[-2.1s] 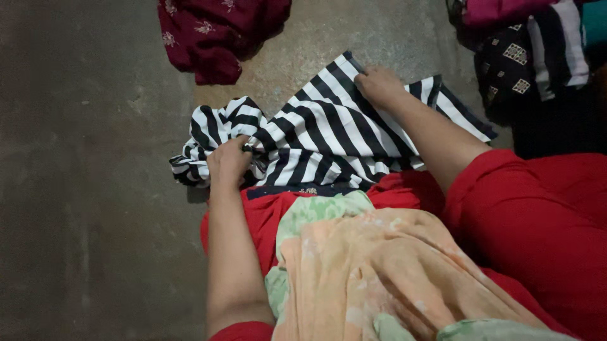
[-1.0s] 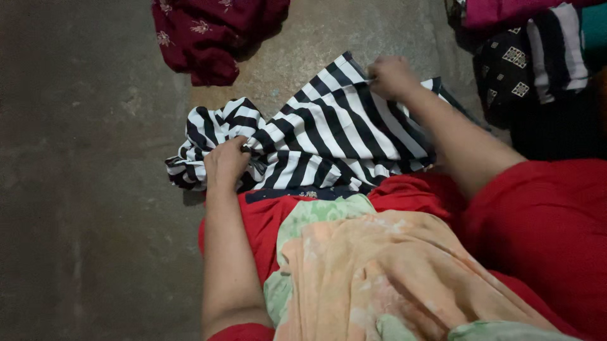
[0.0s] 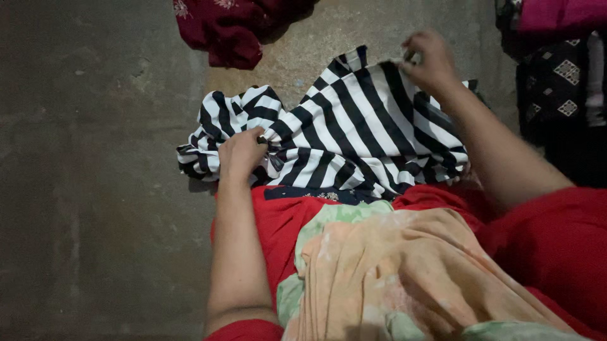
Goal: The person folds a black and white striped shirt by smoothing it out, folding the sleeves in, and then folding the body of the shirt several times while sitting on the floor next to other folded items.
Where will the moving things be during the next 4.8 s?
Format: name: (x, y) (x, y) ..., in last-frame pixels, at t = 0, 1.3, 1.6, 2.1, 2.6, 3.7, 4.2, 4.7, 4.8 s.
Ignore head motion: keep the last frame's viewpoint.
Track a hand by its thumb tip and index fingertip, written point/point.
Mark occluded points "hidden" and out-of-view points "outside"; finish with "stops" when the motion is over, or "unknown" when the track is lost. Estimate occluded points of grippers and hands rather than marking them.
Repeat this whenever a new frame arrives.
black and white striped shirt: (332, 135) (332, 138) (331, 138) (335, 134) (334, 92) (373, 83) (354, 72) (357, 66) (355, 65)
left hand: (261, 145)/(262, 129) (264, 149)/(263, 134) (267, 152)/(266, 136) (261, 141)/(259, 124) (241, 127)/(238, 113) (389, 120)/(386, 94) (356, 102)/(350, 91) (355, 97)/(346, 90) (356, 96)/(349, 89)
right hand: (401, 67)/(407, 61) (363, 34)/(366, 30) (364, 35)/(359, 28) (388, 28)/(386, 28) unknown

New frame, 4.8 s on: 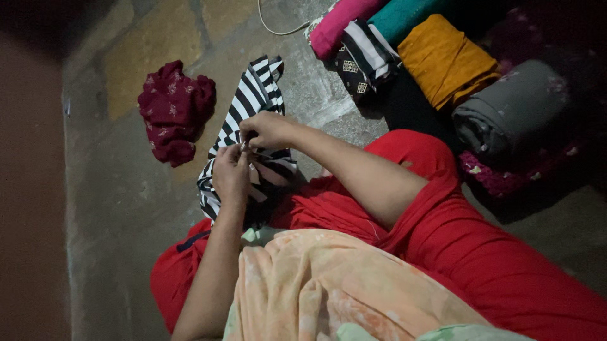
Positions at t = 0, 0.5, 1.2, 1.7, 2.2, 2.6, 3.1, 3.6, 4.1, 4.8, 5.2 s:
black and white striped shirt: (235, 133) (233, 133) (245, 136) (273, 165) (241, 184) (237, 188) (228, 185) (225, 178) (248, 156) (253, 166) (254, 165)
left hand: (246, 151)/(244, 147) (244, 151)/(240, 147) (263, 161)/(254, 158) (253, 208)/(243, 210) (141, 212)/(143, 219) (132, 227)/(133, 231) (109, 238)/(116, 241) (118, 241)/(120, 244) (266, 188)/(244, 157) (282, 197)/(279, 180) (287, 198)/(285, 174)
right hand: (250, 148)/(246, 141) (250, 150)/(245, 138) (269, 159)/(270, 149) (311, 154)/(304, 154) (341, 133)/(334, 125) (345, 119)/(338, 111) (335, 101)/(330, 95) (322, 101)/(319, 98) (286, 161)/(285, 156) (278, 187)/(279, 183) (284, 188)/(281, 184)

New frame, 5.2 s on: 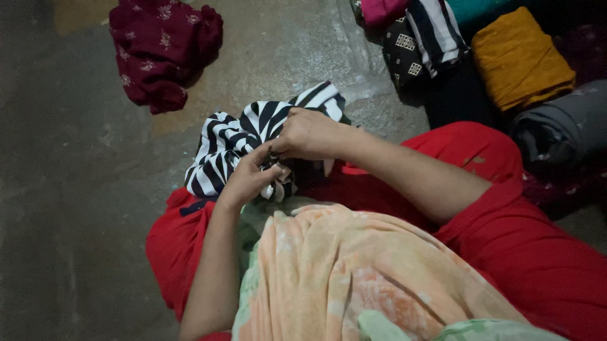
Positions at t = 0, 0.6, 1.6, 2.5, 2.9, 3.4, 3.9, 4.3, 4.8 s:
black and white striped shirt: (254, 131) (256, 139) (262, 142) (239, 145) (247, 148) (250, 150) (228, 144) (231, 140) (238, 146)
left hand: (284, 170)/(284, 145) (254, 153)/(243, 143) (227, 152)/(224, 148) (194, 145)/(189, 146) (231, 160)/(227, 158) (243, 154)/(220, 133) (275, 154)/(269, 141) (263, 155)/(263, 147) (287, 161)/(283, 152)
right hand: (284, 159)/(281, 154) (301, 135)/(298, 127) (308, 105)/(306, 98) (294, 141)/(284, 130) (297, 112)/(296, 115) (297, 124)/(297, 118) (284, 151)/(282, 142) (293, 143)/(287, 130) (301, 120)/(302, 118)

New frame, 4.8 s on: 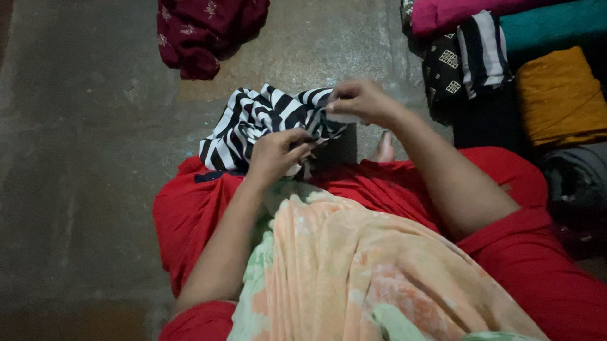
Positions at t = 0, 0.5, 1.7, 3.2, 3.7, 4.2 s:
black and white striped shirt: (264, 121) (260, 124) (261, 122) (258, 120) (284, 127) (296, 121)
left hand: (310, 147)/(307, 137) (315, 135)/(308, 119) (303, 128)/(303, 125) (301, 124)/(300, 124) (276, 121)/(267, 105) (230, 127)/(231, 126)
right hand: (331, 108)/(332, 108) (324, 131)/(314, 132) (338, 111)/(334, 107) (309, 119)/(306, 112) (354, 71)/(350, 69) (429, 39)/(430, 36)

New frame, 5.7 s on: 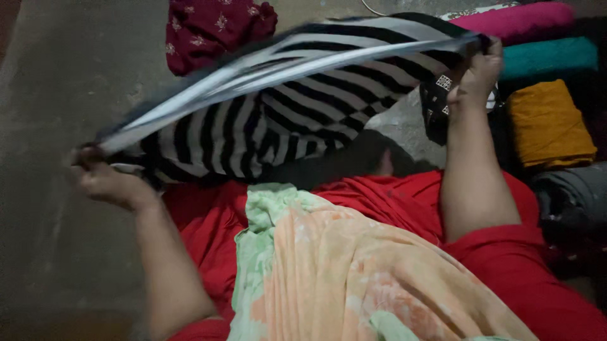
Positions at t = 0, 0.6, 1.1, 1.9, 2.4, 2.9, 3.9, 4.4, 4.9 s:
black and white striped shirt: (285, 104) (277, 124) (302, 129) (296, 134) stops
left hand: (84, 157)/(94, 148) (128, 154)/(128, 159) (202, 97)/(199, 104) (320, 111)/(313, 112) (316, 119)/(312, 100) (315, 120)/(306, 106) (316, 122)/(307, 111) (316, 126)/(314, 117) (319, 129)/(311, 119)
right hand: (469, 43)/(480, 35) (439, 84)/(436, 87) (433, 66)/(439, 67) (326, 114)/(331, 115) (324, 115)/(328, 110) (322, 115)/(325, 112) (330, 116)/(324, 99) (325, 127)/(321, 100) (326, 126)/(315, 109)

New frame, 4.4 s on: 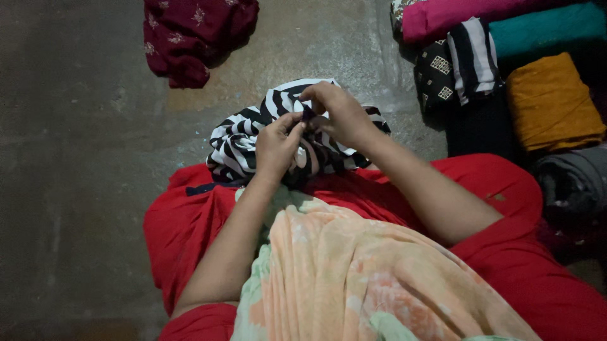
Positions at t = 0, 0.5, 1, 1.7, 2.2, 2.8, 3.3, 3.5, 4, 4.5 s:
black and white striped shirt: (286, 131) (285, 132) (309, 115) (296, 106) (335, 111) (361, 106) stops
left hand: (303, 124)/(301, 113) (307, 126)/(298, 115) (140, 114)/(133, 115) (61, 167)/(64, 164) (134, 129)/(136, 130) (259, 157)/(261, 151) (262, 157)/(262, 153) (259, 153)/(265, 148) (261, 153)/(264, 155) (263, 151)/(262, 152)
right hand: (312, 124)/(306, 96) (314, 122)/(301, 105) outside outside outside/(598, 14) (590, 33)/(600, 18) unknown

